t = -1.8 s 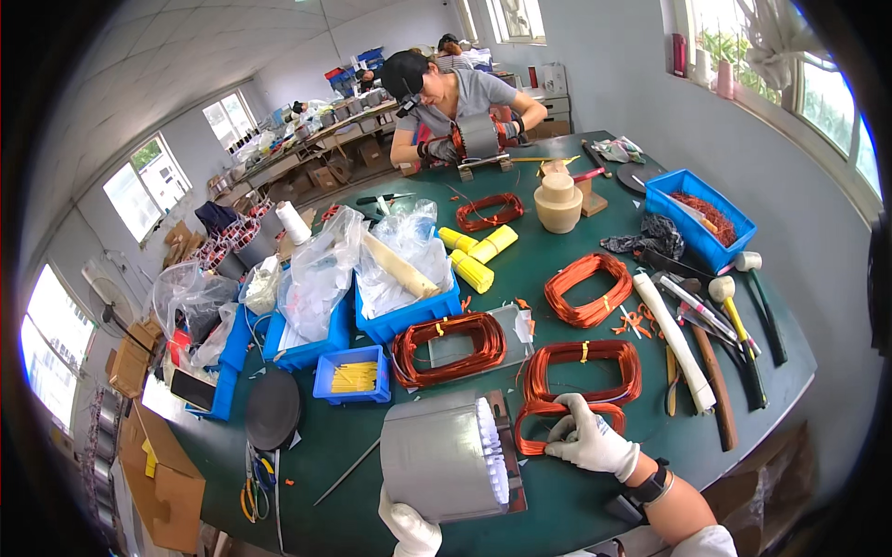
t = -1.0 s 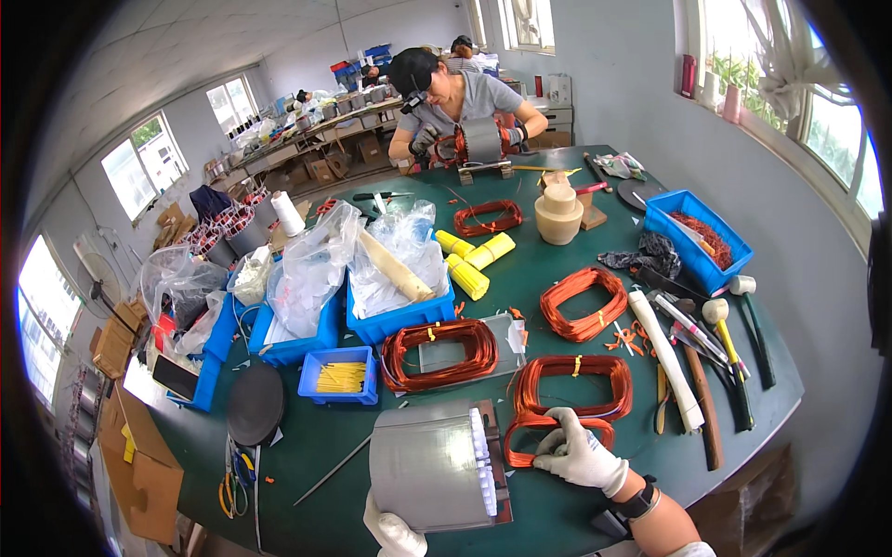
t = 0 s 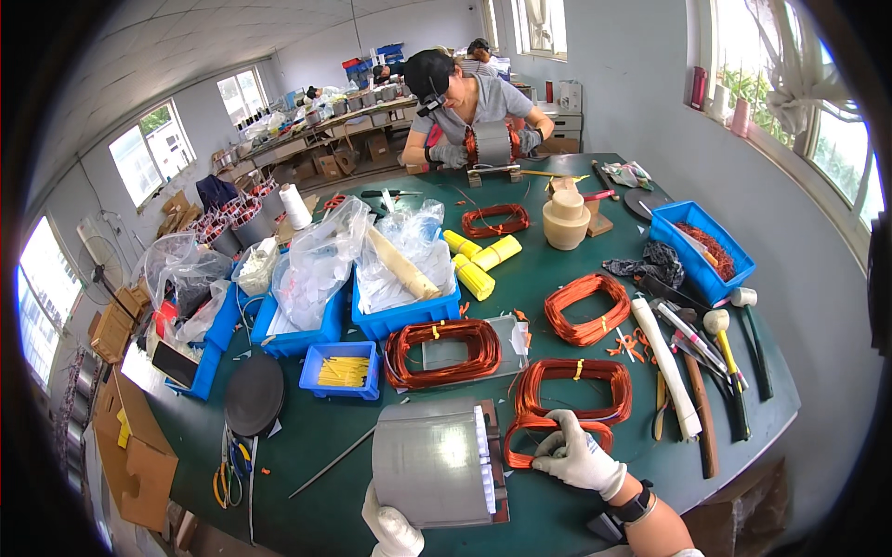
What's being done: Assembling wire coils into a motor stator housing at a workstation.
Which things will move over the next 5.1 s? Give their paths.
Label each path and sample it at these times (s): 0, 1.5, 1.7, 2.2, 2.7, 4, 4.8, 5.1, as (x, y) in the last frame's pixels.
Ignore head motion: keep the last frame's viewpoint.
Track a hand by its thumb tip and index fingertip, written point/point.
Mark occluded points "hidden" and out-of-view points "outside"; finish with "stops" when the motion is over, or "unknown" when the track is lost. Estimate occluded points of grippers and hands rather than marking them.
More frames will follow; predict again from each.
grey cylindrical stator housing: (433, 464) (435, 464) (436, 471) (413, 452) (399, 460) (415, 458) (415, 458) (404, 457)
left hand: (386, 506)/(390, 469) (387, 514)/(400, 469) (388, 520)/(401, 475) (397, 503)/(361, 513) (391, 504)/(345, 518) (366, 506)/(340, 462) (367, 504)/(340, 466) (349, 494)/(324, 456)

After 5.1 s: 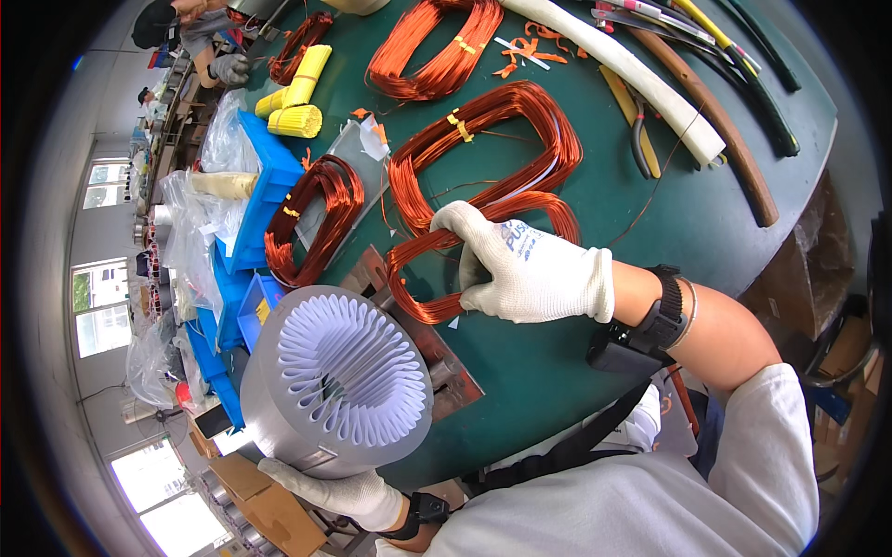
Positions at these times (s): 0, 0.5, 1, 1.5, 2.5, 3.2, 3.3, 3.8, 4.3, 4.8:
grey cylindrical stator housing: (334, 380) (336, 381) (336, 377) (344, 376) (372, 349) (402, 316) (397, 319) (406, 317) (414, 319) (410, 325)
small copper wire coil: (479, 258) (480, 258) (480, 254) (493, 252) (526, 227) (514, 213) (513, 212) (509, 216) (512, 220) (504, 230)
left hand: (292, 471)/(270, 438) (320, 468)/(262, 450) (322, 450)/(255, 454) (332, 460)/(291, 426) (423, 410)/(364, 381) (455, 387)/(394, 373) (452, 388)/(392, 375) (453, 389)/(413, 377) (459, 389)/(416, 378) (447, 389)/(430, 381)
right hand: (474, 300)/(442, 227) (476, 301)/(443, 228) (476, 298)/(445, 225) (482, 295)/(461, 226) (509, 268)/(491, 193) (511, 265)/(489, 190) (511, 264)/(488, 190) (511, 269)/(490, 192) (511, 275)/(491, 197) (498, 280)/(485, 204)

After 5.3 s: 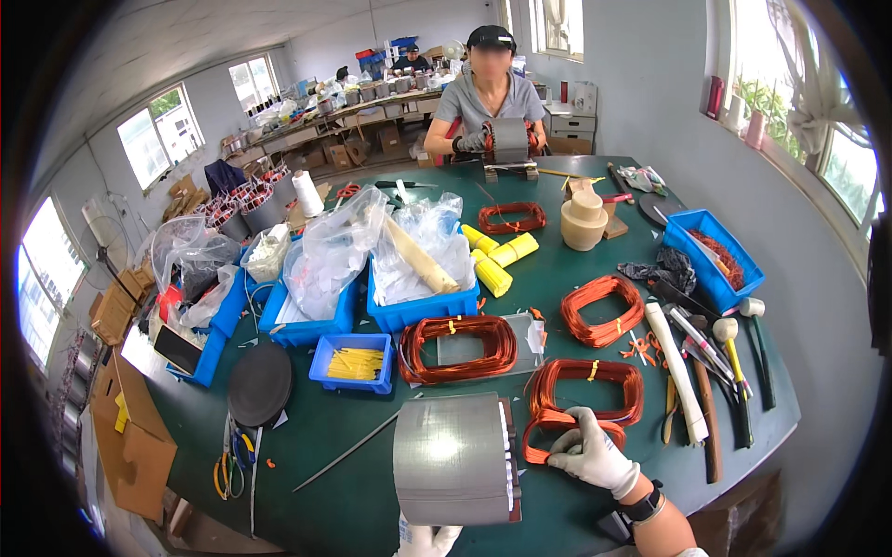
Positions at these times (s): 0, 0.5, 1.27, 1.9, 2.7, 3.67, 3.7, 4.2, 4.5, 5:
grey cylindrical stator housing: (453, 460) (445, 459) (447, 454) (448, 451) (464, 453) (463, 451) (464, 453) (431, 452) (421, 450) (433, 455)
left hand: (452, 518)/(446, 498) (449, 521)/(443, 500) (449, 517)/(441, 496) (456, 510)/(449, 500) (466, 516)/(454, 500) (466, 517)/(457, 505) (465, 517)/(456, 505) (444, 512)/(443, 504) stops

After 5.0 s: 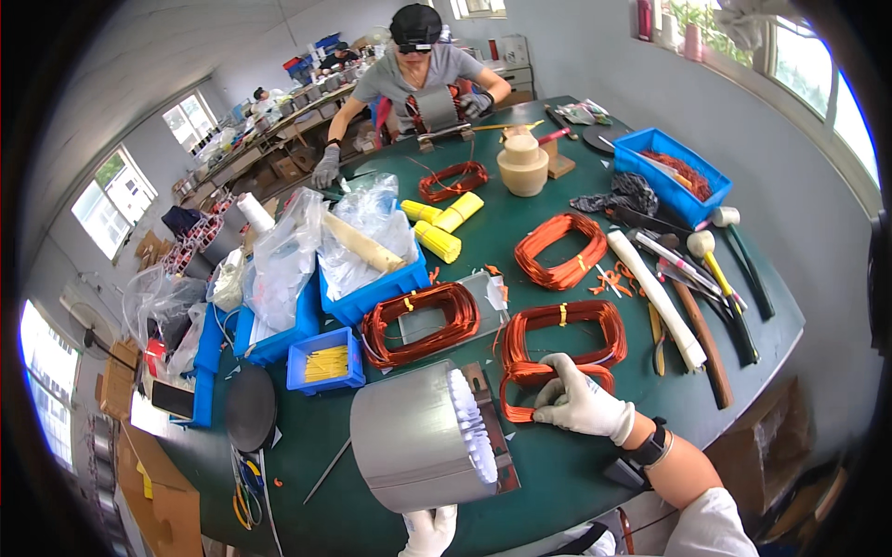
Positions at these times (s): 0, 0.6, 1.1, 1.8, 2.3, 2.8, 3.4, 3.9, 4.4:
grey cylindrical stator housing: (422, 436) (432, 428) (429, 428) (430, 435) (408, 428) (394, 441) (381, 441) (372, 444) (386, 445)
left hand: (443, 493)/(440, 482) (452, 493)/(439, 474) (450, 492)/(440, 475) (453, 497)/(441, 477) (369, 504)/(336, 459) (383, 515)/(353, 468) (389, 514)/(366, 466) (399, 516)/(378, 472) (418, 483)/(394, 441)

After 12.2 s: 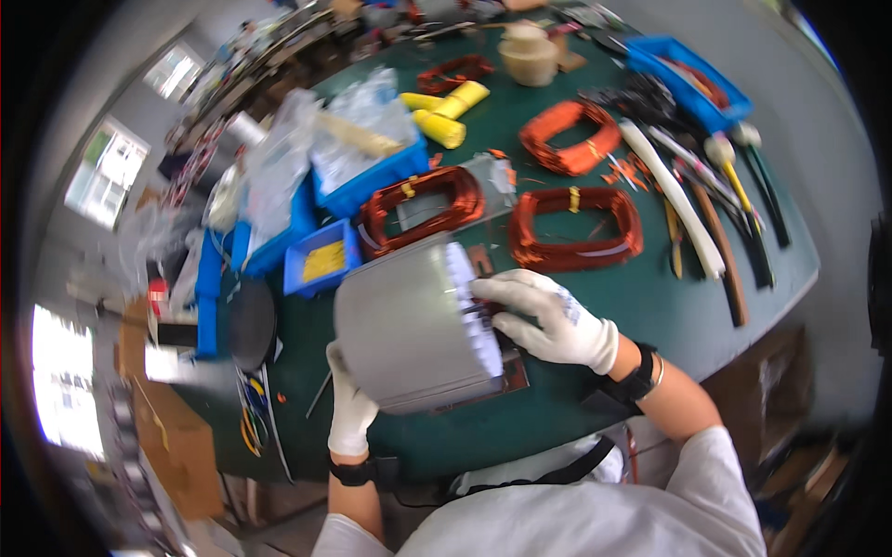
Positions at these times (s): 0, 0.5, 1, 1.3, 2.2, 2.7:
grey cylindrical stator housing: (415, 327) (480, 300) (472, 314) (463, 312) stops
small copper wire coil: (484, 309) (432, 327) (415, 329) (406, 324) (407, 330) (401, 338)
left hand: (396, 359)/(361, 325) (387, 352)/(384, 337) (412, 347)/(400, 321) (405, 339)/(395, 312) (410, 343)/(393, 315) (406, 351)/(396, 326)
right hand: (504, 320)/(479, 285) (551, 324)/(546, 302) (519, 317)/(512, 293) (513, 311)/(500, 273) (507, 316)/(510, 280) (526, 328)/(495, 284)

